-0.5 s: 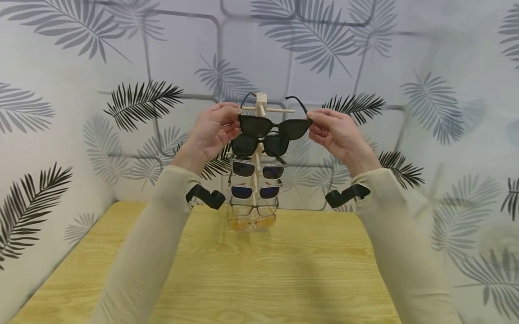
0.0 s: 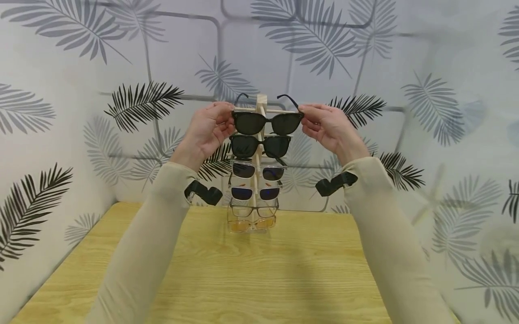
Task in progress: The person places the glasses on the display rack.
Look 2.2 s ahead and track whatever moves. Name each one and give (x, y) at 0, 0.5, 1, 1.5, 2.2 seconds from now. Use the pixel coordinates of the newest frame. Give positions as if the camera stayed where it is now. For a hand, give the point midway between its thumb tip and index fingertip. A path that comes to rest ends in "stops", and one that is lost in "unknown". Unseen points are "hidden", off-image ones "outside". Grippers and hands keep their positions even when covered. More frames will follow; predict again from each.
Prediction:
left hand: (235, 111) (233, 104) (234, 107) (234, 108) (226, 130)
right hand: (297, 112) (293, 108) (291, 111) (293, 111) (295, 134)

